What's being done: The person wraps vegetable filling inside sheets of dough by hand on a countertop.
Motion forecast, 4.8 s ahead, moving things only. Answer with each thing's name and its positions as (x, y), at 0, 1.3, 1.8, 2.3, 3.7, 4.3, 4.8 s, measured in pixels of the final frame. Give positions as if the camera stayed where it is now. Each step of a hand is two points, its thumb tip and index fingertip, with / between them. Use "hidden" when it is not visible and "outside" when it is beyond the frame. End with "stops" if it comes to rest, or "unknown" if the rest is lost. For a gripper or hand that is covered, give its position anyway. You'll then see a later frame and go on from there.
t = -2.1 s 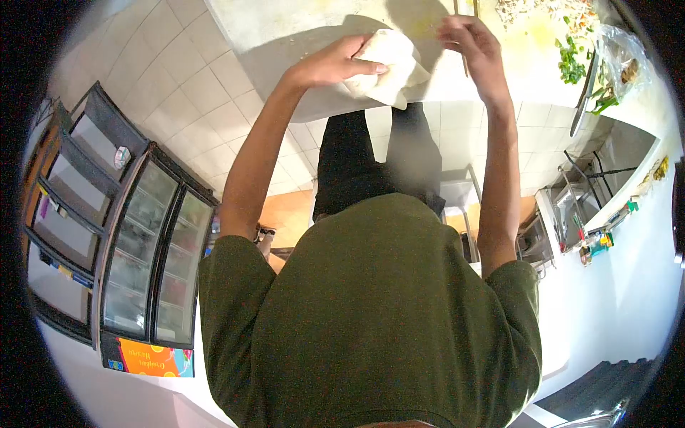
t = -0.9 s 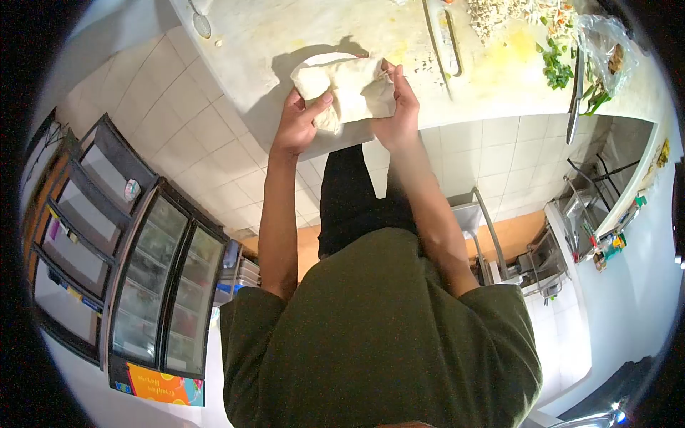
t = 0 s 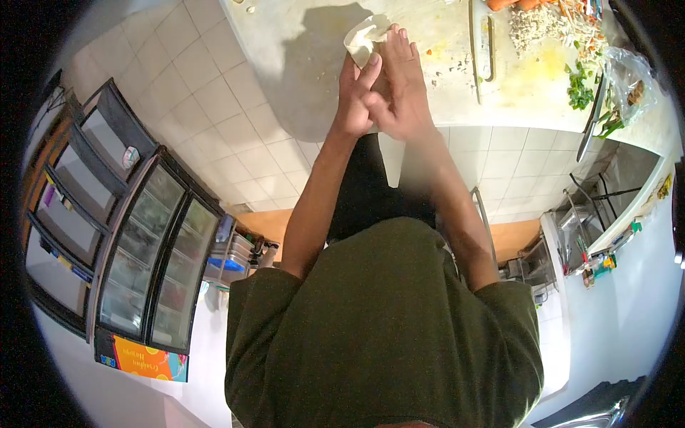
filled dough wrapper (spring roll): (367, 40) (411, 110) (415, 147) (455, 140) (669, 147) (636, 144) (621, 157)
left hand: (375, 56)/(376, 35) (387, 138)/(372, 104) (369, 152)/(391, 97) (428, 195)/(440, 103) unknown
right hand: (362, 91)/(391, 35) (431, 87)/(421, 63) (479, 132)/(462, 93) (507, 132)/(496, 105) unknown

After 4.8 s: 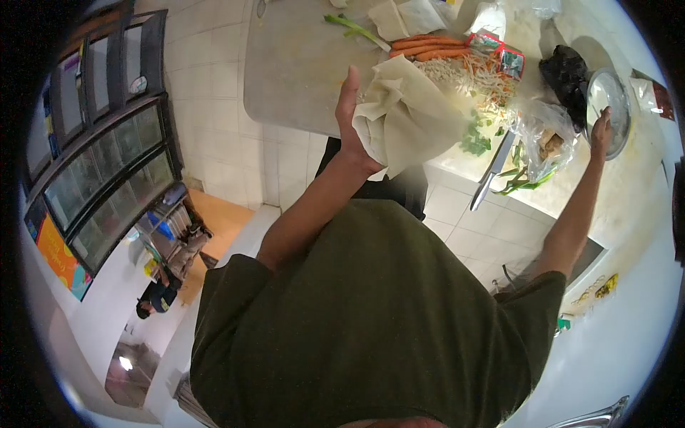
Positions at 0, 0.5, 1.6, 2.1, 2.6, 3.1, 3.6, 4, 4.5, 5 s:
filled dough wrapper (spring roll): (406, 116) (186, 96) (122, 140) (181, 129) (184, 133) (190, 133) (196, 127) (193, 122) (206, 73) (245, 5)
left hand: (346, 69)/(412, 71) (211, 56)/(275, 30) (163, 74)/(207, 43) (221, 76)/(286, 72) (220, 83)/(280, 88) (224, 92)/(262, 104) (236, 97)/(270, 85) (257, 109)/(259, 81) (249, 63)/(256, 45) (265, 6)/(261, 9)
right hand: (606, 108)/(604, 107) (231, 184)/(246, 129) (182, 163)/(196, 112) (245, 116)/(256, 77) (240, 161)/(229, 102) (256, 157)/(231, 117) (268, 122)/(272, 100) (263, 115)/(277, 98) (259, 75)/(274, 71) (279, 3)/outside

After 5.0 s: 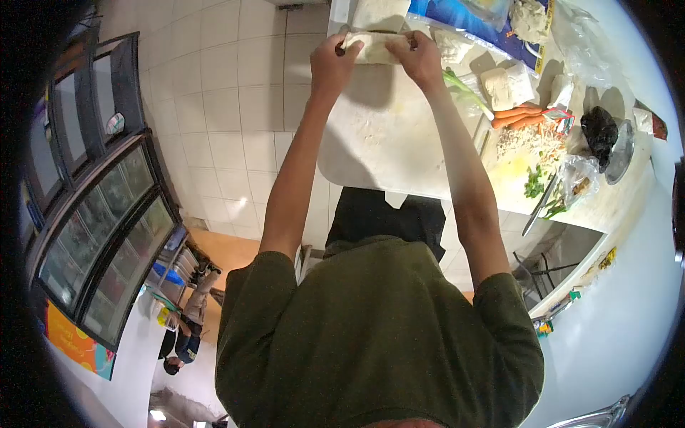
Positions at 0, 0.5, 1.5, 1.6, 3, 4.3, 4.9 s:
filled dough wrapper (spring roll): (375, 47) (385, 47) (423, 118) (423, 118) (423, 118) (375, 73) (368, 54)
left hand: (367, 43)/(348, 41) (362, 45)/(350, 38) (455, 187)/(458, 146) (468, 181)/(472, 153) (519, 155)/(519, 150) (339, 87)/(363, 76) (342, 81)/(346, 74)
right hand: (386, 43)/(402, 40) (408, 41)/(418, 39) (463, 236)/(483, 233) (464, 246)/(481, 243) (462, 260)/(475, 257) (414, 94)/(393, 77) (395, 94)/(387, 79)

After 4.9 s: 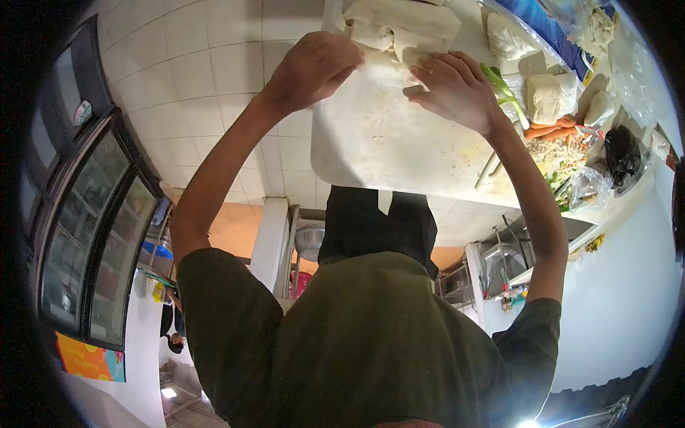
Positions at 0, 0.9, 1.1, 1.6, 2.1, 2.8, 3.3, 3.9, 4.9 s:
filled dough wrapper (spring roll): (398, 37) (413, 24) (410, 25) (409, 31) (408, 30) (412, 38) stops
left hand: (349, 67)/(358, 60) (369, 40)/(384, 26) (359, 41)/(382, 21) (362, 41)/(384, 26) (369, 38)/(390, 22) (386, 19)/outside (367, 52)/(345, 20) (344, 54)/(331, 43) (463, 56)/(379, 10)
right hand: (422, 89)/(416, 71) (433, 33)/(439, 16) (427, 41)/(434, 23) (436, 54)/(432, 20) (429, 55)/(420, 20) (439, 29)/(444, 25) (460, 65)/(473, 54) (477, 141)/(481, 132) (538, 197)/(553, 190)

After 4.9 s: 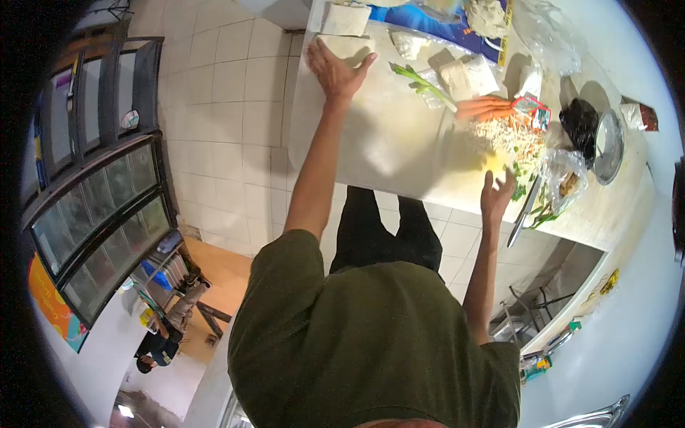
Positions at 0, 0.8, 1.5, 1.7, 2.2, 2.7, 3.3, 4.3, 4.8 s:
filled dough wrapper (spring roll): (347, 49) (343, 48) (348, 55) (347, 53) (344, 52) (337, 51) (330, 49) (319, 98) (315, 86)
left hand: (373, 58)/(319, 40) (333, 44)/(317, 35) (329, 40)/(328, 41) (332, 37)/(334, 43) (343, 45)/(334, 42) (334, 42)/(331, 40) (319, 39)/(337, 36) (284, 69)/(321, 77) (294, 65)/(319, 75)
right hand: (489, 172)/(508, 168) (361, 47)/(370, 47) (364, 50)/(361, 55) (362, 47)/(356, 52) (360, 42)/(361, 33) (353, 32)/(349, 47) (336, 32)/(344, 42) (293, 128)/(324, 73) (294, 100)/(305, 80)

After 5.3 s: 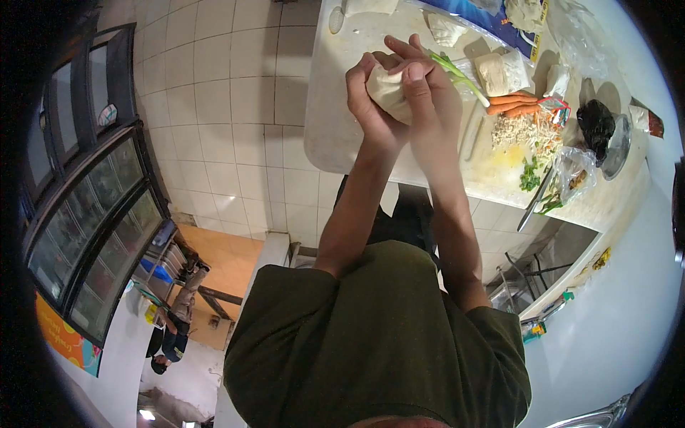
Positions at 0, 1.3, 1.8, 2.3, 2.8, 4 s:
filled dough wrapper (spring roll): (390, 91) (391, 69) (374, 33) (371, 32) (450, 64) (509, 136)
left hand: (353, 60)/(391, 65) (355, 50)/(395, 50) (375, 35)/(370, 32) (378, 36)/(364, 25) (447, 106)/(469, 79) (488, 169)/(495, 159)
right hand: (410, 68)/(392, 71) (409, 56)/(406, 49) (403, 27)/(391, 24) (399, 23)/(382, 20) (479, 60)/(460, 32) (532, 117)/(526, 88)

